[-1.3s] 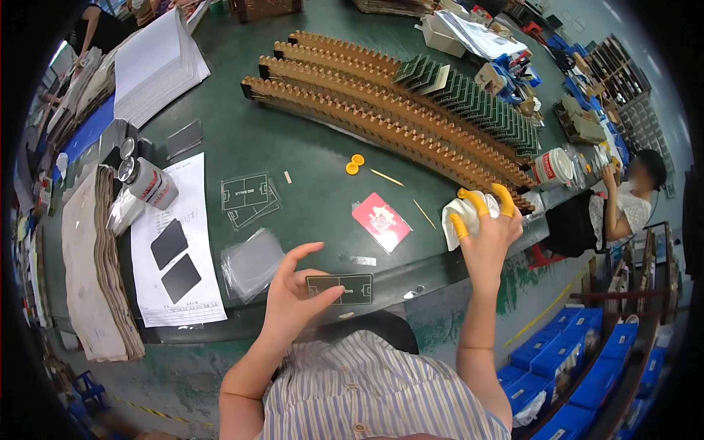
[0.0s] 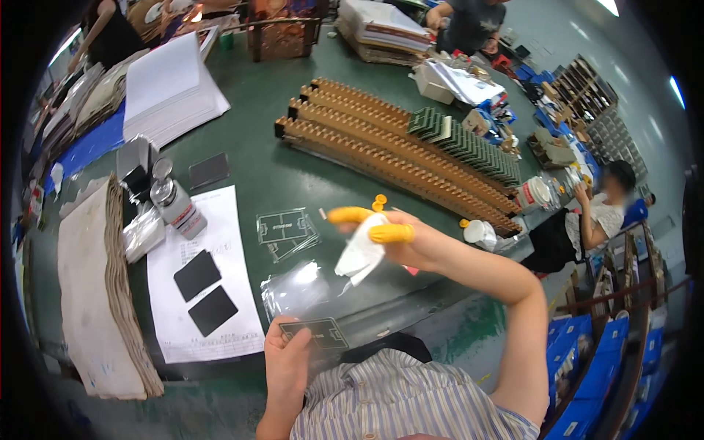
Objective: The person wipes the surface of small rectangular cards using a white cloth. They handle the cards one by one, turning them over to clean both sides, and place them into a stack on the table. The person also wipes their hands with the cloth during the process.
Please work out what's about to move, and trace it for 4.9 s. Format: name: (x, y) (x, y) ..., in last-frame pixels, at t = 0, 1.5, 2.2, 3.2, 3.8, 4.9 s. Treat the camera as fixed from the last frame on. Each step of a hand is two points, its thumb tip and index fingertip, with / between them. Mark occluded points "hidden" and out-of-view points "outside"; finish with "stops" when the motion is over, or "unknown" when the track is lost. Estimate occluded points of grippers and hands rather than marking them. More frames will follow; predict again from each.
green soccer-field card with cream back: (315, 335) (309, 332) (338, 324) (347, 322) (339, 315) (354, 323)
white cloth: (362, 249) (180, 170) (384, 306) (392, 304) (391, 325) (413, 295)
left hand: (306, 332)/(298, 322) (307, 329)/(298, 318) (339, 324)/(335, 307) (347, 320)/(333, 313) (340, 314)/(327, 308) (361, 326)/(352, 306)
right hand: (374, 232)/(344, 230) (195, 174)/(178, 167) (395, 312)/(381, 308) (403, 311)/(392, 307) (398, 333)/(390, 327) (409, 298)/(400, 278)

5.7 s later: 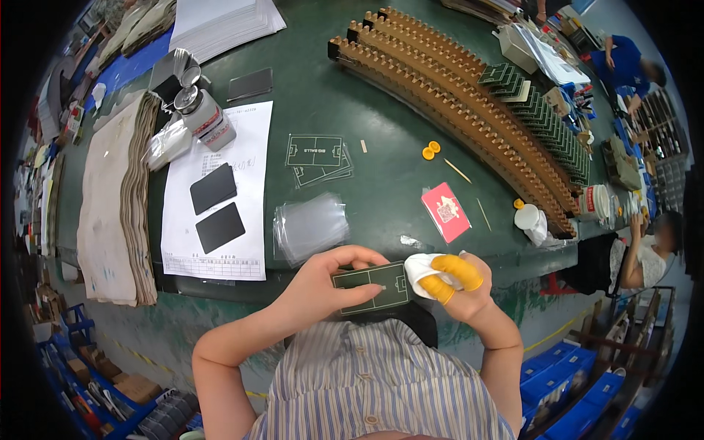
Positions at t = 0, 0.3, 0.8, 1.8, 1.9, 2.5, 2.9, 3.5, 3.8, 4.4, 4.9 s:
green soccer-field card with cream back: (371, 288) (366, 286) (366, 284) (367, 277) (368, 278) (376, 276) (379, 271) (375, 256) (376, 252) (381, 257) (380, 257)
white cloth: (426, 274) (429, 262) (426, 263) (437, 270) (437, 272) (423, 272) (415, 282) (398, 302) (424, 299) (433, 250) (436, 249)
left hand: (378, 292)/(384, 268) (373, 291)/(383, 265) (373, 289)/(381, 262) (376, 279)/(380, 251) (377, 279)/(381, 253) (384, 278)/(389, 257) (384, 271)/(389, 246) (384, 254)/(385, 227) (382, 249)/(382, 221) (388, 256)/(383, 220) (388, 275)/(389, 254)
right hand: (425, 285)/(421, 275) (428, 278)/(421, 268) (425, 279)/(420, 269) (437, 279)/(433, 272) (435, 281)/(434, 271) (424, 284)/(423, 275) (416, 297)/(415, 287) (402, 317)/(398, 310) (415, 302)/(419, 292) (410, 271)/(436, 228) (417, 266)/(440, 228)

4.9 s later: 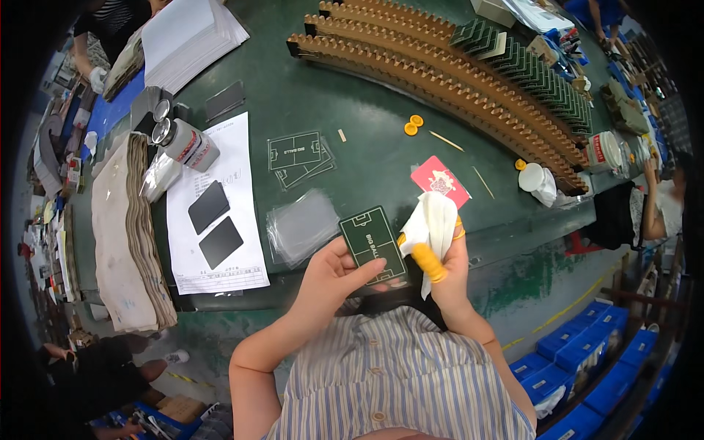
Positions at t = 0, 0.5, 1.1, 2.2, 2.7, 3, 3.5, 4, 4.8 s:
green soccer-field card with cream back: (373, 246) (369, 238) (366, 236) (312, 246) (269, 269) (236, 286) (231, 280) (237, 276) (319, 247)
white cloth: (432, 229) (427, 268) (430, 278) (412, 234) (193, 122) (169, 111) (184, 114) (184, 108) (394, 264)
left hand: (383, 264)/(383, 242) (378, 256)/(376, 234) (376, 253)/(374, 231) (326, 261)/(318, 236) (278, 281)/(270, 258) (245, 293)/(235, 274) (240, 288)/(229, 269) (247, 286)/(237, 263) (333, 268)/(324, 232)
right hand: (414, 249)/(434, 205) (419, 276)/(421, 267) (419, 278)/(426, 271) (441, 221)/(420, 207) (200, 130)/(183, 115) (187, 108)/(160, 117) (201, 108)/(180, 116) (204, 114)/(185, 111) (405, 280)/(386, 276)

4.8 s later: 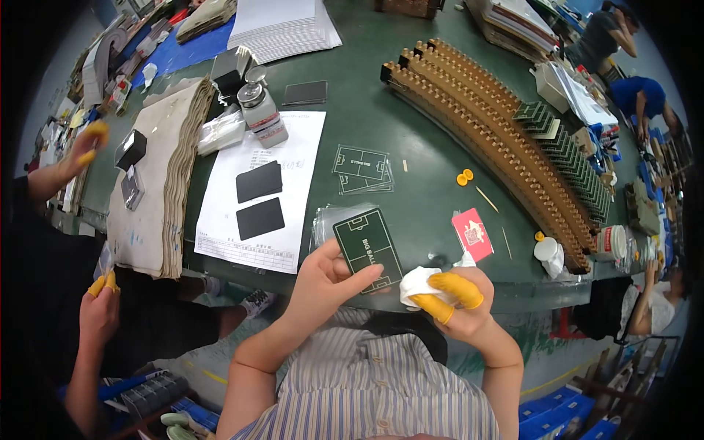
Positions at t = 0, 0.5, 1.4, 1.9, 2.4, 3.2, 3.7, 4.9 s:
green soccer-field card with cream back: (367, 251) (371, 246) (366, 235) (377, 244) (383, 247) (414, 282) (413, 292) (419, 290)
white cloth: (424, 286) (428, 278) (464, 280) (440, 285) (448, 278) (459, 271) (444, 270) (469, 248)
left hand: (375, 272)/(374, 240) (379, 266)/(376, 236) (375, 251)/(370, 223) (386, 261)/(380, 233) (391, 264)/(385, 238) (418, 301)/(416, 268) (416, 310)/(417, 280) (421, 311)/(424, 278)
right hand: (426, 303)/(416, 293) (429, 296)/(422, 285) (469, 279)/(475, 262) (435, 291)/(442, 273) (445, 286)/(459, 260) (441, 278)/(460, 251) (439, 284)/(436, 268) (423, 280)/(476, 223)

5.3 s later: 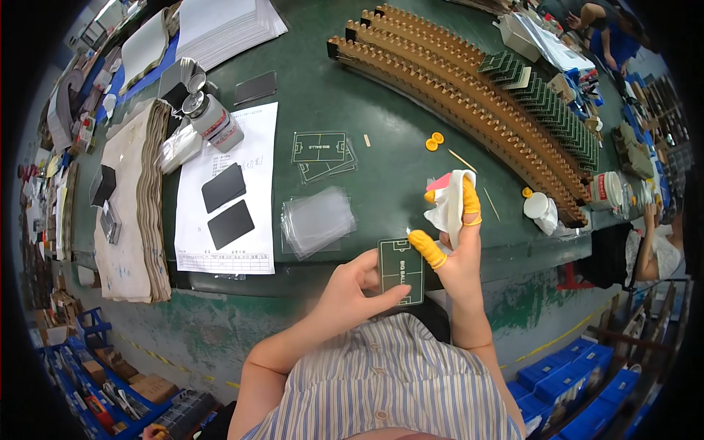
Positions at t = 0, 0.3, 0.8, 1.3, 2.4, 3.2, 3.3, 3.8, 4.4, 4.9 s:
green soccer-field card with cream back: (400, 272) (397, 269) (397, 270) (397, 272) (400, 252) (402, 257) (402, 257) (410, 262) (414, 254) (421, 249)
white cloth: (451, 207) (466, 207) (440, 238) (443, 240) (441, 233) (496, 271) (498, 268) (488, 269) (486, 270) (426, 281)
left hand: (406, 293)/(406, 258) (404, 289)/(402, 254) (403, 290)/(399, 249) (402, 293)/(398, 253) (353, 229)/(400, 240) (396, 264)/(391, 234) (395, 262)/(390, 235) (402, 265)/(395, 252) (375, 235)/(399, 240) (407, 252)/(406, 235)
right hand: (412, 236)/(459, 179) (441, 220)/(474, 177) (443, 249)/(434, 236) (447, 247)/(440, 238) (418, 259)/(446, 204) (429, 289)/(458, 257) (443, 285)/(472, 255) (528, 267)/(513, 239) (528, 257)/(513, 241) (426, 295)/(428, 288)

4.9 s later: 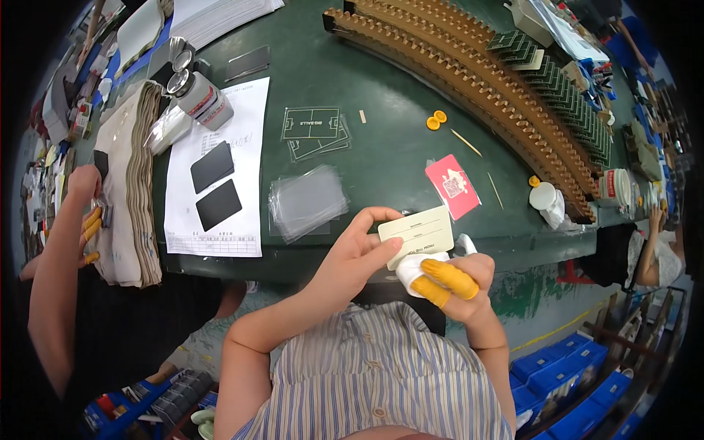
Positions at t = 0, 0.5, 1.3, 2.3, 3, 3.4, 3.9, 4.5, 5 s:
green soccer-field card with cream back: (416, 236) (411, 232) (417, 234) (413, 240) (393, 262) (384, 264) (354, 265) (314, 273) (353, 266)
white cloth: (420, 271) (411, 278) (435, 264) (484, 242) (459, 235) (460, 229) (230, 76) (186, 75) (406, 201)
left hand: (399, 240)/(400, 220) (394, 236)/(394, 215) (398, 238)/(399, 216) (395, 241)/(397, 230) (402, 263)/(398, 224) (397, 268)/(402, 242) (359, 262)/(367, 237) (319, 269)/(315, 247) (362, 270)/(360, 247)
right hand: (420, 285)/(421, 279) (413, 291)/(409, 286) (433, 279)/(432, 272) (483, 243)/(485, 213) (478, 225)/(467, 208) (491, 209)/(482, 192) (247, 95)/(227, 75) (210, 73)/(193, 74) (425, 218)/(390, 203)

